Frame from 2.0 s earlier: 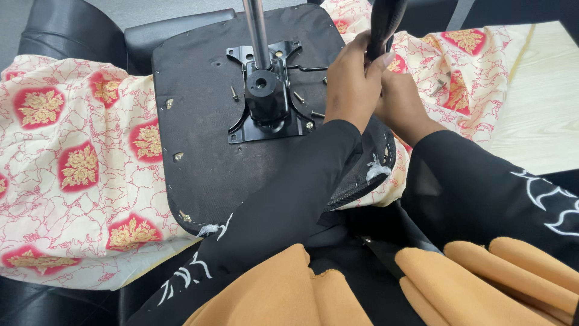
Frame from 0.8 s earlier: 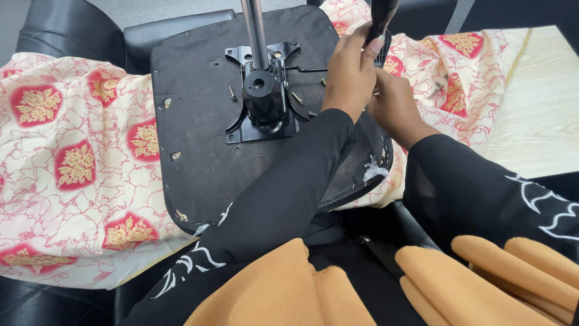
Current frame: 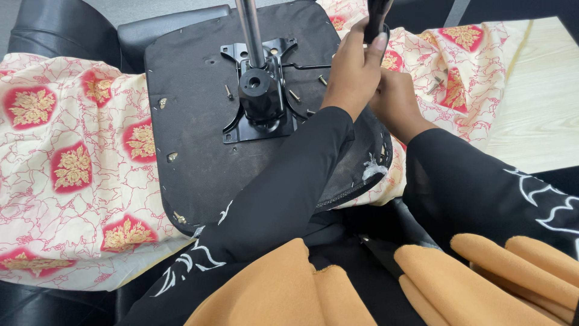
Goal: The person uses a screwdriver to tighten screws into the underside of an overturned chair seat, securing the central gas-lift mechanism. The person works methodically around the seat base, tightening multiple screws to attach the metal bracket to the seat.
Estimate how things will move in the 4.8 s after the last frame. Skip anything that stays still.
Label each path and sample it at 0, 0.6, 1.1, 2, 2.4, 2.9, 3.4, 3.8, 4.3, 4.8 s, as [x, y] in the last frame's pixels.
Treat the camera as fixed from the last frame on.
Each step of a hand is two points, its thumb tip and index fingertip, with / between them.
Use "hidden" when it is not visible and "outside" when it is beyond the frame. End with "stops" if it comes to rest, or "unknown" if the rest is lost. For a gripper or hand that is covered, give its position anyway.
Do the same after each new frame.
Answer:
black-handled screwdriver: [373, 34] [377, 35] [372, 36] [373, 36] [375, 35] [379, 34] [382, 34] [375, 35] [363, 35] [362, 38]
left hand: [385, 35]/[372, 15] [391, 38]/[375, 15] [394, 33]/[373, 29] [392, 41]/[375, 26] [385, 43]/[373, 18] [390, 40]/[374, 26] [385, 41]/[370, 18] [387, 38]/[375, 21] [371, 33]/[360, 17] [378, 40]/[364, 31]

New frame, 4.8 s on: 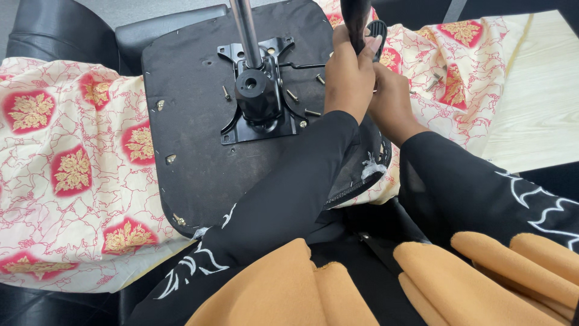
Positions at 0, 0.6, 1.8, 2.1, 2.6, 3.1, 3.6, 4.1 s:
black-handled screwdriver: [357, 38] [361, 42] [369, 41] [372, 38] [373, 35] [366, 36] [368, 39] [360, 38]
left hand: [374, 39]/[360, 30] [387, 41]/[369, 27] [387, 43]/[373, 26] [387, 39]/[371, 17] [379, 40]/[373, 18] [374, 39]/[363, 15] [387, 44]/[371, 32] [382, 41]/[364, 25]

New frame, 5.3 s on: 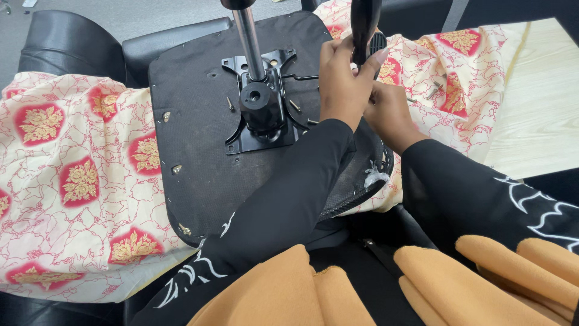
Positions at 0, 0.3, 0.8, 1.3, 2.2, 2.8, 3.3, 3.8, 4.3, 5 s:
black-handled screwdriver: [361, 49] [360, 50] [352, 51] [366, 52] [364, 53] [362, 57] [360, 52] [365, 51] [365, 63] [376, 50]
left hand: [382, 56]/[365, 36] [374, 59]/[366, 38] [372, 58]/[357, 49] [376, 63]/[369, 40] [373, 66]/[365, 55] [377, 66]/[366, 58] [376, 66]/[361, 49] [371, 65]/[363, 44] [378, 75]/[370, 61] [382, 65]/[370, 44]

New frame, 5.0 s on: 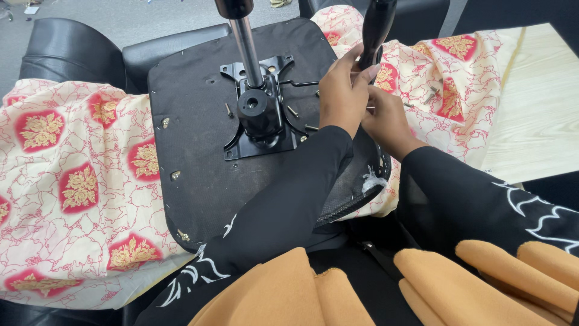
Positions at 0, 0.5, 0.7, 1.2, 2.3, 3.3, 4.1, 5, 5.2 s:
black-handled screwdriver: [369, 53] [361, 55] [361, 56] [371, 57] [345, 55] [372, 59] [396, 64] [372, 70] [348, 66]
left hand: [375, 67]/[363, 47] [384, 63]/[359, 52] [377, 64]/[355, 56] [381, 74]/[379, 63] [376, 35]/[365, 71] [402, 39]/[396, 47] [431, 62]/[415, 71] [404, 49]/[392, 73] [384, 50]/[368, 74]
right hand: [356, 108]/[356, 96] [354, 105]/[355, 96] [354, 105]/[354, 96] [357, 108]/[361, 103] [356, 109]/[353, 105] [354, 115]/[354, 109] [453, 279]/[444, 253] [452, 308]/[436, 267] [445, 287]/[435, 255]

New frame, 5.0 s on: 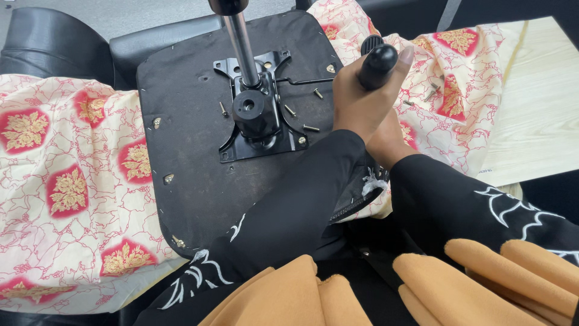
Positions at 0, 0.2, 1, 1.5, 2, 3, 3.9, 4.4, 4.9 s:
black-handled screwdriver: [374, 74] [349, 70] [344, 46] [365, 73] [350, 54] [345, 54] [330, 50] [335, 47] [309, 96]
left hand: [409, 54]/[395, 78] [388, 54]/[370, 79] [387, 55]/[354, 66] [407, 78]/[376, 91] [394, 39]/[363, 50] [367, 35]/[362, 52] [369, 53]/[345, 72] [372, 61]/[343, 72] [341, 72]/[333, 103]
right hand: [451, 320]/[436, 278] [445, 299]/[435, 266] [342, 113]/[347, 110] [345, 113]/[350, 104] [344, 109]/[347, 100] [345, 117]/[344, 110] [341, 103]/[347, 104] [338, 98]/[346, 102] [335, 128]/[346, 108]

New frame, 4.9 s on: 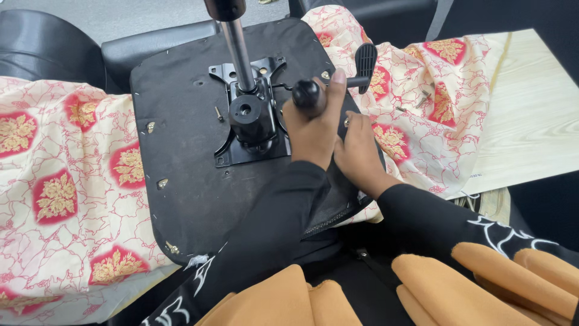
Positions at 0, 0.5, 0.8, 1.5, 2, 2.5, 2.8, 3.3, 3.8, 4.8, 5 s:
black-handled screwdriver: [310, 102] [335, 190] [333, 194] [351, 202] [364, 211] [363, 216] [361, 217] [356, 215] [350, 210] [355, 209] [356, 208]
small metal screw: hidden hidden [292, 138] [297, 160] stops
left hand: [342, 80]/[333, 110] [361, 160]/[341, 170] [359, 166]/[335, 185] [377, 180]/[354, 196] [386, 192]/[363, 204] [390, 192]/[363, 207] [389, 193]/[361, 208] [385, 190]/[357, 207] [378, 182]/[353, 203] [384, 185]/[360, 204] [384, 184]/[358, 206]
right hand: [334, 134]/[344, 115] [313, 180]/[309, 160] [306, 168]/[301, 147] [335, 175]/[331, 161] [375, 180]/[375, 174] [367, 185]/[370, 180] [360, 184]/[364, 183] [365, 185]/[370, 182] [372, 178]/[376, 172] [376, 177]/[381, 173] [379, 175]/[380, 175]

